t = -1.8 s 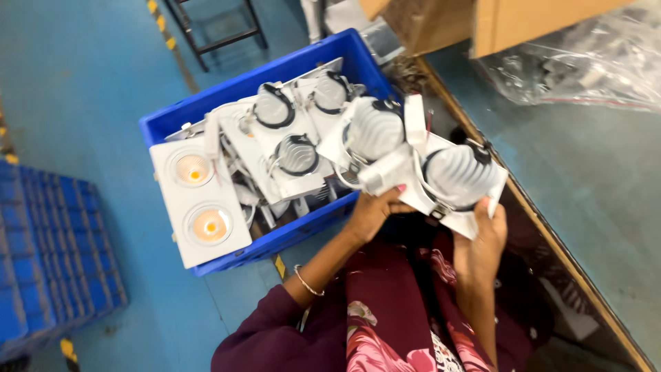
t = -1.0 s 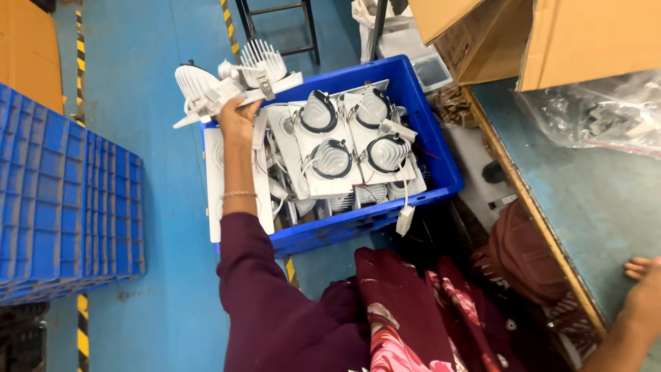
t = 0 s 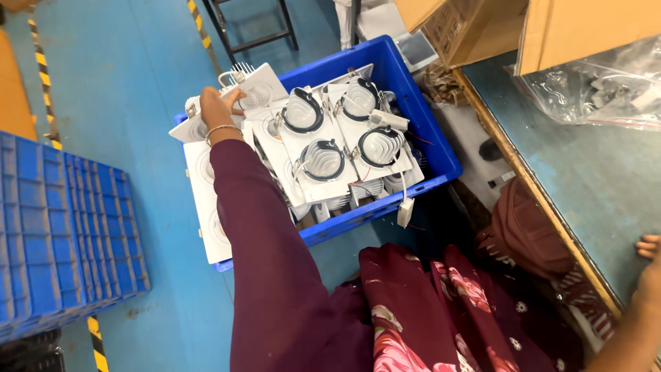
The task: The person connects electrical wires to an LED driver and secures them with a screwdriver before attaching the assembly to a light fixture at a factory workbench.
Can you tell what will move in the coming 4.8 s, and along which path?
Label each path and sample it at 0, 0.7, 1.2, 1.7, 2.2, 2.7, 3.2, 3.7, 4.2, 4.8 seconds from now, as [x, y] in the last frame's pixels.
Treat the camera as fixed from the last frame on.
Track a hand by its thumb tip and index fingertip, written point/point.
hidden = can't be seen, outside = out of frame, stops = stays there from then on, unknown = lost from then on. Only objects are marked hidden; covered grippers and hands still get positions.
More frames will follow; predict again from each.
white twin downlight fixture with drivers: [231, 100] [243, 125] hidden hidden hidden hidden hidden [249, 122] hidden hidden
white twin downlight fixture with loose cables: hidden hidden hidden outside outside outside outside [633, 253] stops
left hand: [225, 84]/[224, 91] [229, 98]/[219, 119] [602, 220]/[589, 229] outside outside outside outside outside outside outside
right hand: outside/[643, 228] [631, 213]/[628, 216] [616, 223]/[614, 222] outside outside outside [651, 355]/[631, 327] [594, 316]/[551, 317] outside outside

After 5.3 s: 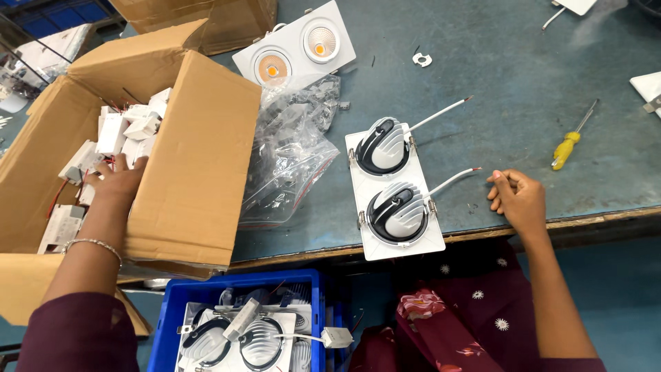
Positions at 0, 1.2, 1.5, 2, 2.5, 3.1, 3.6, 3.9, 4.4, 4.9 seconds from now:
white LED driver with red and black wires: hidden hidden hidden hidden hidden [111, 99] [459, 28] [447, 59] [523, 92] [523, 92]
white LED driver with red and black wires: hidden hidden hidden hidden hidden [44, 111] [394, 28] [400, 67] [425, 50] [425, 50]
left hand: [158, 180]/[146, 163] [151, 180]/[141, 176] [151, 179]/[142, 177] [142, 179]/[135, 179] [133, 168]/[130, 169] [126, 104]/[119, 117] outside [429, 12]/[415, 16] [489, 14]/[461, 15] [454, 245]/[439, 217]
right hand: [495, 173]/[488, 181] [492, 170]/[486, 178] [492, 170]/[486, 179] [495, 171]/[488, 179] [492, 168]/[487, 176] [493, 172]/[486, 180] [491, 175]/[483, 184] [492, 169]/[484, 179] [480, 171]/[474, 181] [472, 168]/[467, 178]

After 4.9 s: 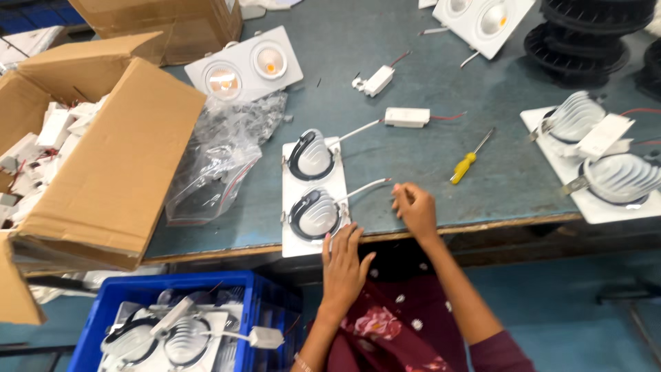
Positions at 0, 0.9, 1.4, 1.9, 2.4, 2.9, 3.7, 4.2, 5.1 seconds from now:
white LED driver with red and black wires: [407, 118] [397, 121] [389, 176] [392, 187] stops
left hand: [374, 257]/[361, 229] [339, 200]/[335, 176] [343, 198]/[343, 188] [335, 201]/[337, 199] [343, 208]/[344, 206] [362, 211]/[362, 206] [362, 199]/[359, 199] [350, 198]/[353, 198] [352, 206]/[353, 205]
right hand: [397, 187]/[394, 196] [412, 130]/[413, 109] [408, 181]/[397, 165] [386, 209]/[379, 195] [368, 211]/[366, 206] [373, 210]/[375, 206] [369, 194]/[372, 193] [366, 202]/[360, 202] [361, 210]/[363, 211]

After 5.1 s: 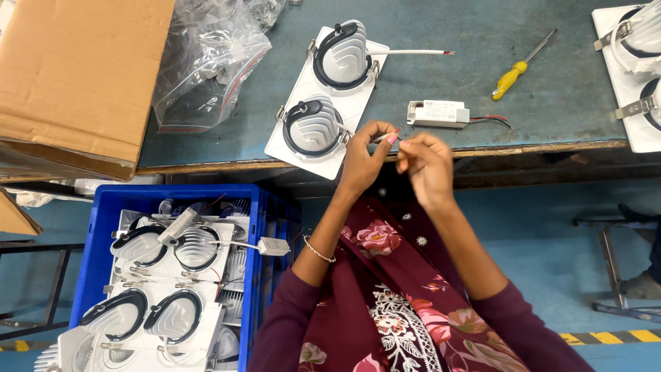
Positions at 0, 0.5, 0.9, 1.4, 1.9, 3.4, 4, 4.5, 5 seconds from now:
white LED driver with red and black wires: [438, 114] [438, 114] [438, 114] [438, 114] [438, 114] [438, 114] [438, 114] [428, 128] [420, 129]
left hand: [393, 137]/[393, 136] [390, 136]/[390, 138] [391, 138]/[390, 139] [392, 143]/[390, 147] [389, 155]/[389, 159] [388, 159]/[387, 162] [393, 161]/[390, 163] [391, 130]/[390, 128] [394, 125]/[390, 125]
right hand: [402, 142]/[404, 143] [403, 145]/[409, 138] [402, 145]/[405, 147] [415, 141]/[419, 138] [403, 158]/[404, 153] [406, 164]/[410, 158] [408, 159]/[413, 161] [443, 117]/[439, 107] [515, 73]/[515, 71]

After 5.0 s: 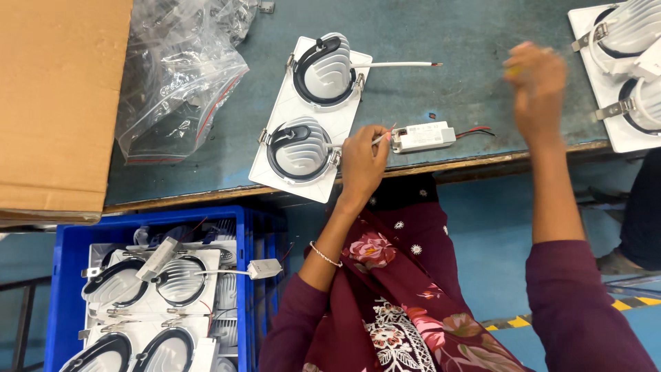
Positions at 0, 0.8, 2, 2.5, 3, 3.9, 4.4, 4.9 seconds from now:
yellow-handled screwdriver: [518, 70] [468, 92] [433, 86] [438, 89] [453, 96] [432, 87] stops
right hand: [512, 72]/[512, 69] [535, 67]/[479, 104] [475, 59]/[442, 101] [479, 63]/[447, 102] [500, 74]/[459, 107] [458, 56]/[437, 94] [455, 58]/[436, 97] [451, 60]/[436, 98]

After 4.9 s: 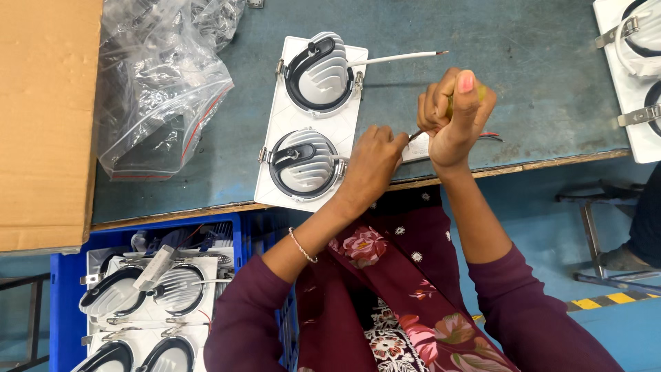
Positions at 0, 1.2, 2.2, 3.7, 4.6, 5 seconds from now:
white LED driver with red and black wires: [418, 148] [418, 148] [418, 148] [432, 135] stops
yellow-handled screwdriver: [447, 111] [451, 111] [460, 113] [460, 160] [521, 102] [518, 72]
left hand: [396, 154]/[401, 144] [393, 153]/[397, 146] [404, 152]/[407, 145] [386, 151]/[393, 142] [342, 212]/[350, 206] [133, 106]/[131, 95]
right hand: [471, 80]/[449, 116] [479, 77]/[454, 113] [480, 79]/[459, 109] [427, 149]/[436, 121] [496, 116]/[498, 98] [498, 96]/[496, 88]

